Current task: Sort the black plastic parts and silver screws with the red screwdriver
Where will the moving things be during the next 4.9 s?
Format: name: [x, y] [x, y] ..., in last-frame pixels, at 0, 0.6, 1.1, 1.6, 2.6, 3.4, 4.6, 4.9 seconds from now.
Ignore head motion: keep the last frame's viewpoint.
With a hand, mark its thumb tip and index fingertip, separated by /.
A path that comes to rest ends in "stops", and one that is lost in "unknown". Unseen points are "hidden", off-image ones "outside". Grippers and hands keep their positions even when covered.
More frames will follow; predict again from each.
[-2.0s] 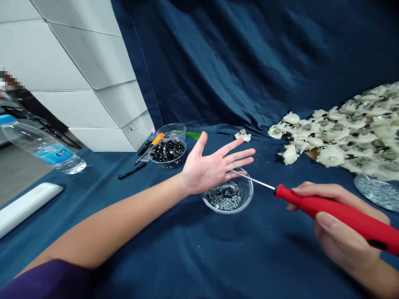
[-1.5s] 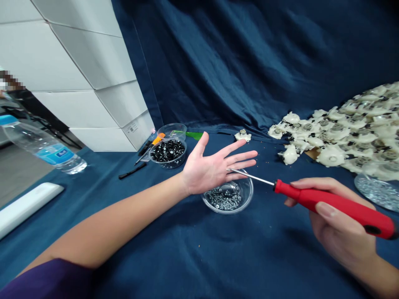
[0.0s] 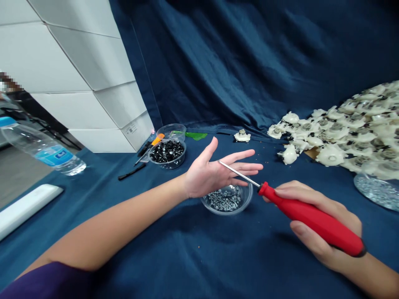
red screwdriver: [294, 209] [289, 213] [285, 218] [288, 216] [289, 214] [285, 217] [281, 223] [293, 206]
right hand: [284, 217]/[276, 196] [280, 222]/[270, 200] [276, 230]/[265, 206] [278, 225]/[266, 204] [281, 224]/[269, 201] [277, 229]/[266, 205] [283, 244]/[264, 213] [283, 216]/[274, 193]

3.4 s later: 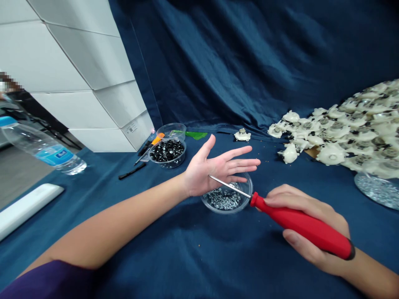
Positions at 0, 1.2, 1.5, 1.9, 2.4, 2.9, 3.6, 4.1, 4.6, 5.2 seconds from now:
red screwdriver: [284, 217] [280, 222] [292, 206] [286, 208] [285, 209] [284, 211] [284, 217] [301, 213] [295, 216] [296, 219]
left hand: [214, 137]/[254, 150] [214, 136]/[252, 148] [214, 137]/[251, 148] [214, 136]/[250, 148] [214, 136]/[250, 149] [213, 136]/[250, 148] [214, 135]/[250, 147] [209, 133]/[247, 139] [210, 135]/[245, 139] [209, 132]/[243, 136]
right hand: [276, 228]/[265, 205] [281, 243]/[263, 213] [282, 215]/[273, 192] [277, 216]/[267, 193] [278, 217]/[267, 197] [278, 220]/[265, 200] [280, 228]/[265, 207] [288, 223]/[277, 199] [285, 224]/[275, 201] [286, 228]/[272, 204]

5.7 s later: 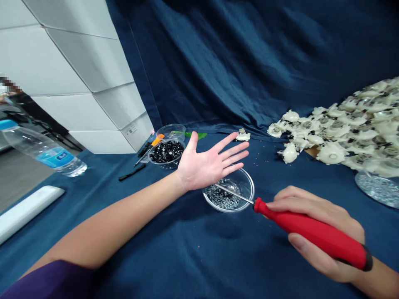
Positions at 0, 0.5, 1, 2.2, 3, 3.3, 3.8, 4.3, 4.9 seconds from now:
red screwdriver: [294, 223] [301, 218] [290, 214] [287, 214] [282, 220] [282, 223] [282, 221] [284, 217] [273, 232]
left hand: [205, 132]/[238, 134] [205, 133]/[239, 136] [206, 134]/[247, 143] [208, 135]/[249, 144] [208, 134]/[246, 142] [206, 132]/[246, 141] [205, 133]/[247, 141] [203, 132]/[244, 140] [201, 130]/[244, 138]
right hand: [282, 230]/[267, 209] [293, 225]/[280, 202] [281, 223]/[273, 200] [277, 223]/[268, 200] [274, 229]/[262, 205] [274, 235]/[261, 209] [275, 232]/[261, 207] [274, 227]/[264, 203] [267, 255]/[252, 220]

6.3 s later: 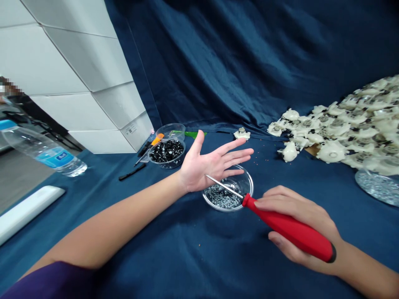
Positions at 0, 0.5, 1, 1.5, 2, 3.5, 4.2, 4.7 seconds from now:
red screwdriver: [274, 219] [277, 215] [283, 212] [286, 210] [292, 206] [266, 232] [266, 230] [269, 226]
right hand: [266, 232]/[255, 205] [269, 225]/[258, 202] [272, 218]/[263, 197] [275, 215]/[265, 195] [281, 210]/[272, 194] [264, 252]/[246, 223] [263, 248]/[246, 219] [264, 241]/[250, 213]

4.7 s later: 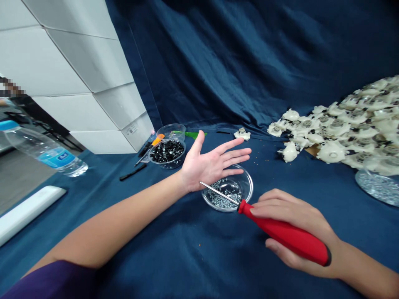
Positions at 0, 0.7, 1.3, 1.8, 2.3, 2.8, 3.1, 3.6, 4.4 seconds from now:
red screwdriver: [269, 225] [277, 215] [286, 211] [293, 210] [276, 212] [271, 224] [271, 227] [267, 233] [270, 231]
right hand: [265, 240]/[251, 213] [270, 223]/[258, 201] [276, 216]/[265, 198] [280, 213]/[270, 195] [267, 220]/[258, 198] [263, 239]/[252, 211] [263, 245]/[251, 214] [262, 251]/[248, 221] [265, 248]/[250, 218]

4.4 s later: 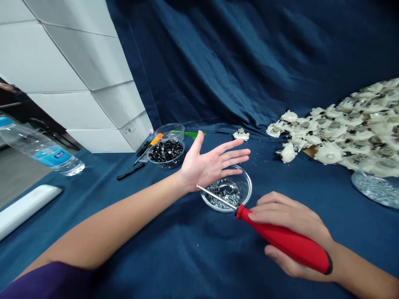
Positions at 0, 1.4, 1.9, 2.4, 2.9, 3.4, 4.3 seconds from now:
red screwdriver: [269, 231] [279, 213] [273, 190] [289, 180] [264, 194] [256, 199] [254, 196]
clear bowl of silver screws: [226, 190] [227, 191] [234, 175] [247, 160] stops
clear bowl of black plastic parts: [166, 153] [166, 153] [166, 153] [178, 158] [197, 171] [196, 171] [194, 157]
left hand: [205, 132]/[244, 142] [187, 129]/[180, 131] [178, 154]/[173, 137] [186, 172]/[188, 141] [197, 190]/[198, 163] [198, 190]/[201, 165] [187, 172]/[189, 160]
right hand: [263, 248]/[249, 218] [269, 219]/[257, 202] [263, 194]/[257, 180] [276, 185]/[276, 167] [263, 201]/[262, 186] [253, 208]/[253, 191] [251, 206]/[251, 189]

